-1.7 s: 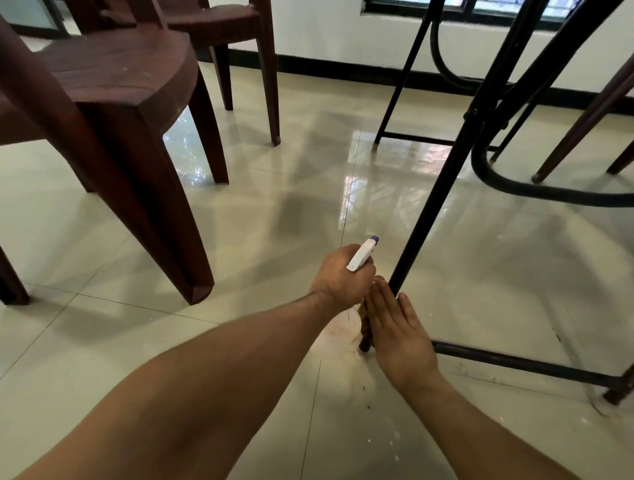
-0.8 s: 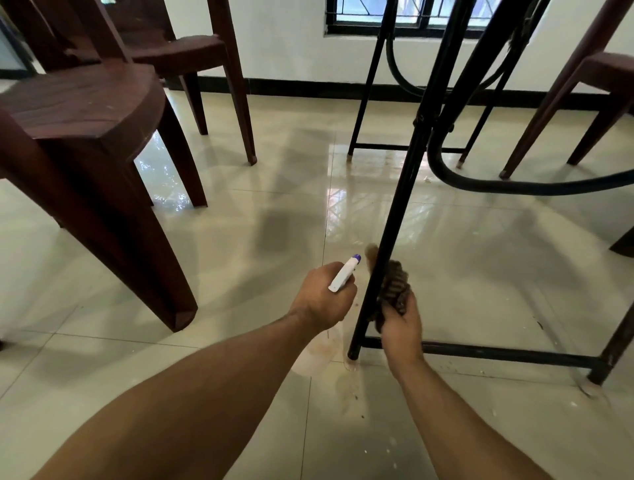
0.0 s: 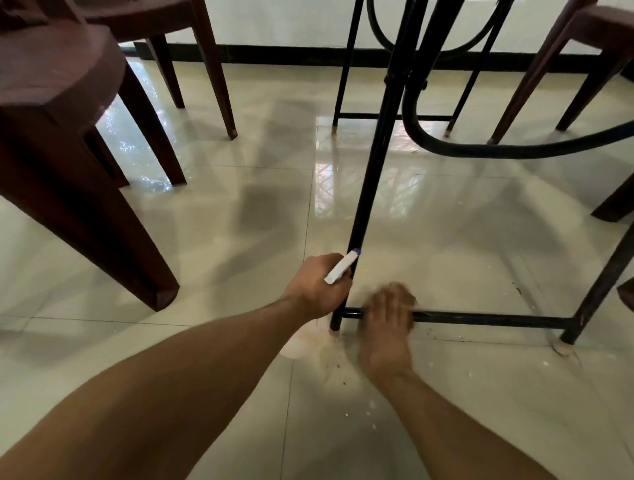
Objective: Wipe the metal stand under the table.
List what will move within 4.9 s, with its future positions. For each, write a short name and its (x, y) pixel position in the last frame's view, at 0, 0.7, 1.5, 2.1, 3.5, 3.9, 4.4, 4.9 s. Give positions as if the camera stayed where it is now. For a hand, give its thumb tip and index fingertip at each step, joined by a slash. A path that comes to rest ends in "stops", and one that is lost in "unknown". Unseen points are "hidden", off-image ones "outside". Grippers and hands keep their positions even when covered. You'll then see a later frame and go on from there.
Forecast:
white spray bottle with blue nozzle: (315, 315) (385, 353) (372, 341) (381, 342) (483, 366) (471, 365) (484, 375) (526, 371)
brown checkered cloth: (392, 300) (434, 319) (400, 330) (396, 339) (532, 315) (571, 333) (566, 341) (598, 327)
left hand: (343, 275)/(341, 281) (419, 317)/(422, 322) (417, 305)/(418, 315) (415, 319)/(414, 331) (515, 330)/(519, 337) (503, 333)/(509, 340) (523, 337)/(513, 335) (555, 335)/(555, 336)
right hand: (360, 339)/(373, 300) (437, 336)/(428, 306) (410, 341)/(398, 305) (365, 347)/(365, 321) (508, 339)/(497, 321) (578, 343)/(594, 339) (577, 329)/(576, 332) (590, 331)/(597, 326)

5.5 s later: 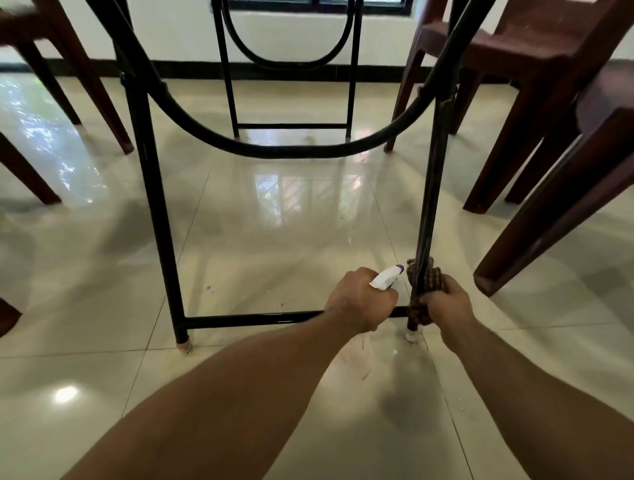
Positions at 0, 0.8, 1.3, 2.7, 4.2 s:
white spray bottle with blue nozzle: (361, 332) (382, 276) (386, 246) (381, 229) (363, 260)
brown checkered cloth: (424, 285) (448, 224) (445, 142) outside (440, 139)
left hand: (383, 294)/(382, 302) (406, 229)/(404, 242) (399, 194)/(402, 205) (400, 169)/(404, 176) (376, 213)/(374, 222)
right hand: (431, 313)/(423, 291) (451, 209)/(433, 208) (441, 173)/(446, 146) outside (428, 146)/(455, 124)

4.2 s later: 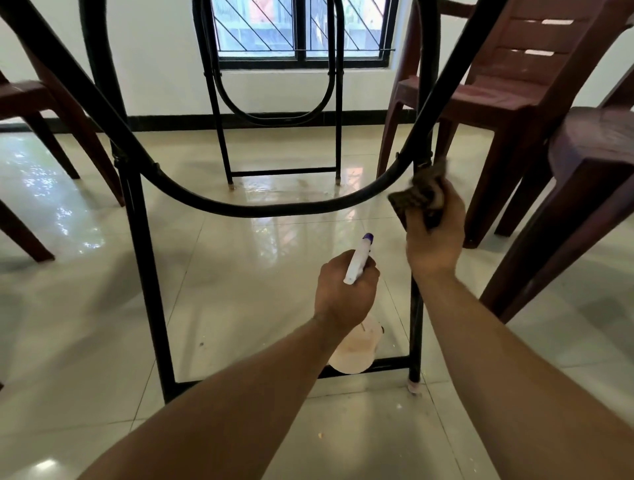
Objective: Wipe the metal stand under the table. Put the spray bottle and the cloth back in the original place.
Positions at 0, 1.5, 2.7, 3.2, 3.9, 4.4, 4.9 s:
white spray bottle with blue nozzle: (356, 317) (366, 349) (357, 343) (332, 377) (350, 441) hidden hidden
brown checkered cloth: (421, 196) (414, 320) (409, 368) (439, 378) (437, 413) hidden hidden
left hand: (365, 268)/(364, 277) (378, 307)/(375, 314) (372, 301)/(371, 308) (354, 332)/(352, 339) (402, 379)/(362, 398) unknown
right hand: (410, 203)/(433, 181) (403, 331)/(408, 333) (407, 371)/(412, 366) (452, 391)/(459, 384) (454, 407)/(452, 407) unknown

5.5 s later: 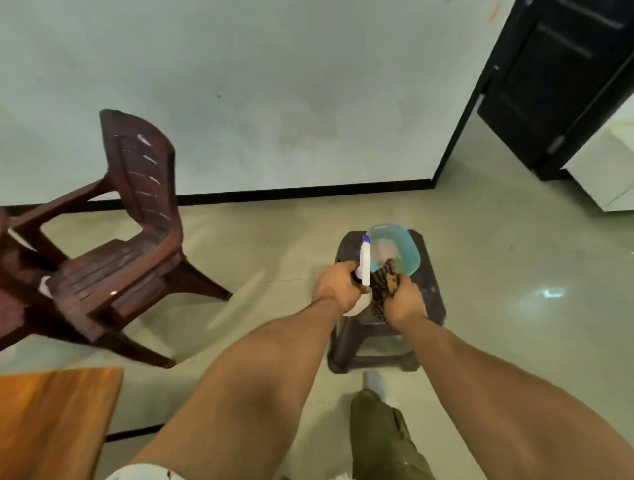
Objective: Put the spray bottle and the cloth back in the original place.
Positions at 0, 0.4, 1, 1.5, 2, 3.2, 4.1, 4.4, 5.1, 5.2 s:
white spray bottle with blue nozzle: (361, 279) (395, 222) (395, 231) stops
brown checkered cloth: (383, 285) (414, 238) (412, 244) (411, 245) (409, 252) (412, 273) (428, 262) (430, 274) (431, 267) (433, 270)
left hand: (370, 285)/(363, 276) (394, 226)/(395, 220) (393, 232)/(398, 231) (387, 238)/(389, 230) (381, 248)/(376, 245) (398, 262)/(396, 260) (403, 259)/(405, 273) (413, 255)/(423, 267) (415, 256)/(419, 259) (407, 257)/(414, 260)
right hand: (390, 292)/(396, 281) (418, 238)/(421, 237) (415, 247)/(417, 243) (415, 248)/(417, 244) (413, 252)/(416, 251) (421, 277)/(404, 252) (434, 243)/(433, 251) (428, 260)/(422, 258) (437, 260)/(431, 256) (434, 258)/(432, 254)

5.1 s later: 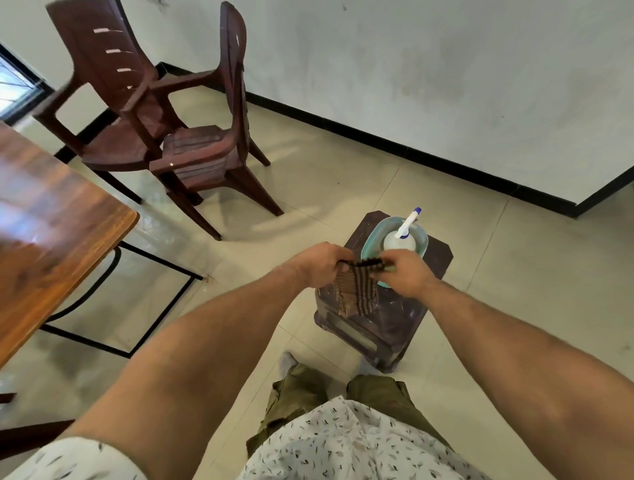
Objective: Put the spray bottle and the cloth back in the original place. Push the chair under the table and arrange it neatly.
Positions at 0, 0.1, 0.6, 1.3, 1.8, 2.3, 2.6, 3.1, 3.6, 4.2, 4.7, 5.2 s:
brown checkered cloth: (357, 285) (356, 289) (359, 275) (362, 253) (363, 292) (377, 278) (382, 273) (384, 268) (384, 269) (385, 272) (385, 272) hidden
left hand: (344, 264)/(351, 270) (338, 260)/(345, 268) (337, 232)/(330, 241) (343, 231)/(365, 235) (363, 264)/(367, 279) (369, 259)/(363, 254) (376, 255)/(367, 248) (377, 260)/(375, 252) (367, 277)/(377, 268) (371, 274)/(379, 263) (293, 275)/(294, 259) (60, 360)/(54, 349)
right hand: (369, 283)/(372, 277) (365, 279)/(372, 274) (359, 240)/(364, 240) (372, 325)/(372, 322) (377, 269)/(373, 275) (394, 271)/(395, 263) (399, 263)/(399, 262) (397, 262)/(403, 256) (388, 282)/(386, 272) (387, 278)/(389, 270) (299, 277)/(304, 263) (61, 358)/(67, 342)

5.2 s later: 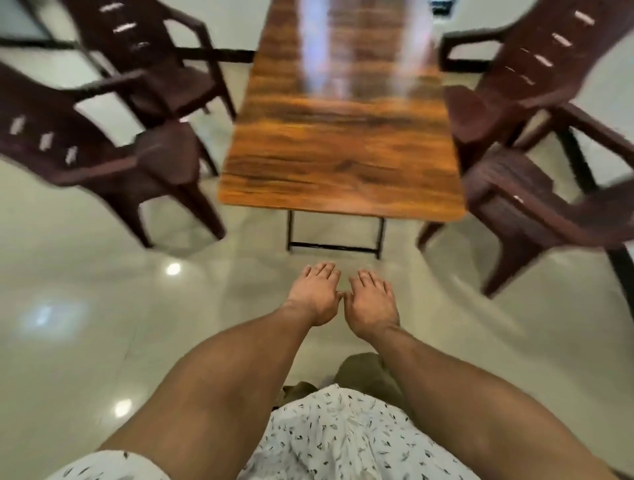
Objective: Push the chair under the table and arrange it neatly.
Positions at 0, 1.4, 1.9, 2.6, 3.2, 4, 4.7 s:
maroon plastic armchair: (134, 163) (134, 163) (131, 159) (142, 160) (161, 161) (218, 175) (220, 177)
left hand: (342, 286)/(337, 263) outside outside outside outside (39, 77)/(68, 84) (62, 68)/(72, 80)
right hand: (347, 288)/(351, 272) outside outside outside outside (21, 69)/(45, 88) (32, 86)/(51, 86)

